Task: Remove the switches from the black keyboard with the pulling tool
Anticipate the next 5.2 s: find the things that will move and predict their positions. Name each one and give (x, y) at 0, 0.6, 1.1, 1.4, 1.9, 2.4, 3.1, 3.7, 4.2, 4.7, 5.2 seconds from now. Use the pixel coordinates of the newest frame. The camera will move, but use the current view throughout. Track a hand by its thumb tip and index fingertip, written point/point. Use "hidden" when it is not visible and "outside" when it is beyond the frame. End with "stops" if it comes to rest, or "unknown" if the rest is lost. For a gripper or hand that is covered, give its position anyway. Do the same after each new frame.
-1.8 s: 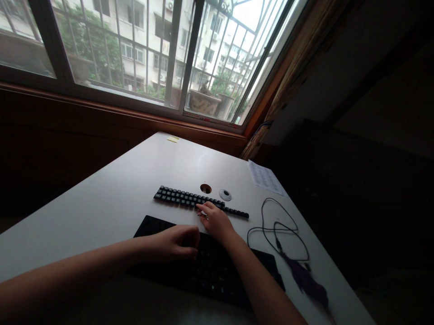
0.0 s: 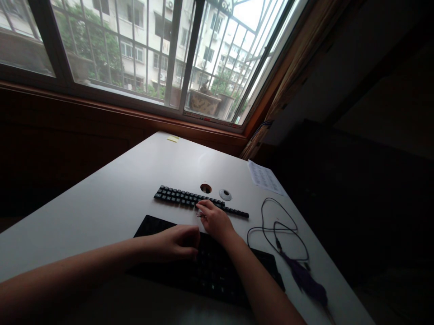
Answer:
metal keycap and switch puller with black handle: (201, 214) (202, 215) (210, 211) (242, 218) (269, 236) (280, 242) (270, 240) (235, 247) (218, 248) stops
left hand: (197, 255)/(195, 249) (197, 255)/(195, 249) (198, 255)/(194, 249) (196, 256)/(195, 250) (196, 258)/(196, 253) (182, 212)/(180, 209) (146, 193)/(146, 186) (150, 204)/(153, 204) (153, 205)/(155, 206) (154, 206)/(157, 207) (167, 250)/(187, 241)
right hand: (204, 217)/(195, 206) (204, 218)/(195, 206) (210, 212)/(202, 202) (234, 216)/(232, 211) (276, 230)/(264, 228) (289, 232)/(277, 230) (280, 232)/(268, 227) (226, 249)/(223, 249) (208, 253)/(207, 252) stops

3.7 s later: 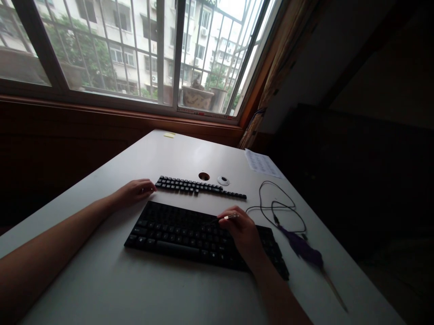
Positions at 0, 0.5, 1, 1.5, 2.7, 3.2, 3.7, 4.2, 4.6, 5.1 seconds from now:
metal keycap and switch puller with black handle: (229, 218) (215, 222) (216, 221) (218, 222) (216, 225) (213, 229) (214, 228) (224, 219) (225, 220) (221, 219)
left hand: (151, 193)/(154, 193) (154, 193)/(156, 195) (155, 193)/(158, 194) (169, 227)/(186, 217) (188, 223)/(193, 216) (186, 230)/(193, 215) (185, 234)/(190, 219) (184, 226)/(187, 214) stops
right hand: (222, 220)/(219, 221) (207, 227)/(206, 227) (207, 226)/(208, 230) (208, 227)/(206, 227) (204, 228)/(200, 226) (199, 232)/(195, 228) (199, 233)/(195, 230) (211, 222)/(210, 221) (212, 221)/(212, 222) (217, 222)/(211, 222)

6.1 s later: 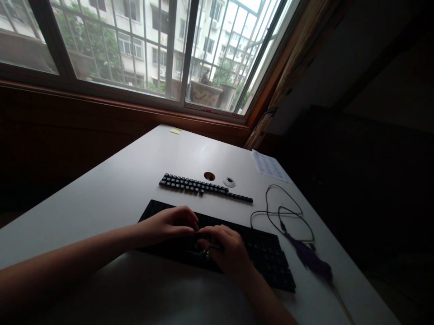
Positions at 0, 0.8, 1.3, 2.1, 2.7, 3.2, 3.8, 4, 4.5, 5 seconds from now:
metal keycap and switch puller with black handle: (211, 246) (216, 193) (214, 194) (216, 198) (214, 197) stops
black keycap: (197, 233) (209, 194) (207, 193) (205, 193) stops
left hand: (193, 233)/(198, 224) (162, 181)/(157, 171) (162, 187)/(160, 174) stops
right hand: (203, 241)/(201, 233) (212, 197)/(213, 193) (210, 196)/(211, 191) (213, 199)/(208, 194) (211, 199)/(205, 193) stops

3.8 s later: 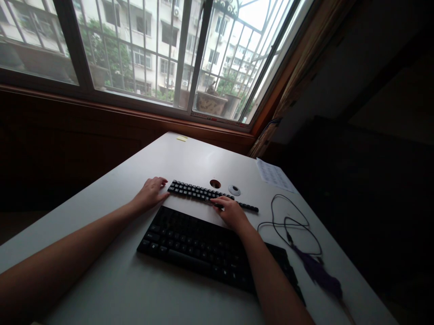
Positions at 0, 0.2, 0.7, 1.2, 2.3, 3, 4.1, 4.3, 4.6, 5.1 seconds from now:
metal keycap and switch puller with black handle: (220, 207) (220, 207) (220, 206) (219, 206) (211, 210) (216, 204) (215, 205) (217, 204) (236, 188) (245, 208)
right hand: (216, 207)/(210, 201) (216, 208)/(209, 201) (218, 207)/(211, 201) (217, 208)/(210, 201) (214, 212)/(205, 204) (219, 207)/(212, 199) (219, 209)/(211, 198) (219, 206)/(213, 197) (232, 191)/(233, 192) (243, 211)/(240, 209)

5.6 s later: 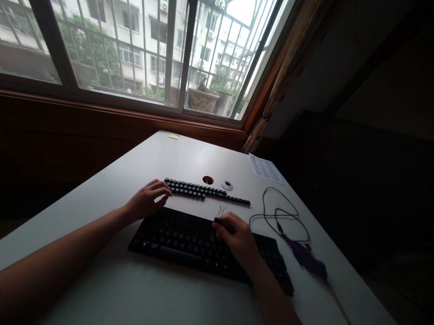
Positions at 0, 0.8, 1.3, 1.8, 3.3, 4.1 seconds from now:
metal keycap and switch puller with black handle: (219, 219) (220, 227) (222, 227) (231, 222) (218, 235) (221, 231)
left hand: (166, 197)/(172, 198) (172, 210)/(176, 213) (172, 227)/(185, 226) (174, 228)/(186, 228) (191, 232)/(195, 220) (189, 233)/(195, 217)
right hand: (216, 225)/(218, 228) (211, 227)/(212, 231) (212, 225)/(214, 235) (217, 219)/(217, 229) (198, 238)/(198, 235) (204, 233)/(200, 224)

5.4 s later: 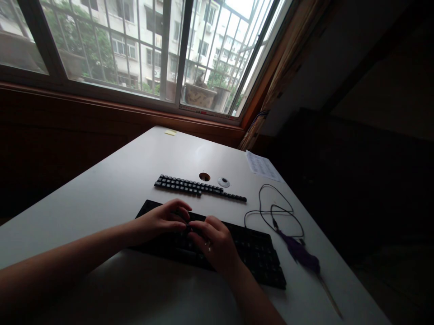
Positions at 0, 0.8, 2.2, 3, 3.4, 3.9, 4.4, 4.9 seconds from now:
metal keycap and switch puller with black handle: (205, 240) (215, 198) (210, 201) (212, 200) (238, 196) (280, 226) (275, 225) (275, 225)
black keycap: (188, 227) (208, 197) (204, 194) stops
left hand: (185, 226)/(190, 212) (159, 185)/(155, 174) (156, 191)/(155, 177) (157, 191)/(156, 177) (157, 190)/(155, 178) (156, 190)/(155, 177) (156, 189)/(155, 176) (153, 186)/(154, 176)
right hand: (192, 235)/(190, 225) (211, 201)/(210, 199) (210, 202)/(204, 194) (212, 201)/(205, 191) (233, 197)/(235, 194) (272, 221)/(270, 222) (270, 222)/(266, 220) (269, 221)/(265, 219)

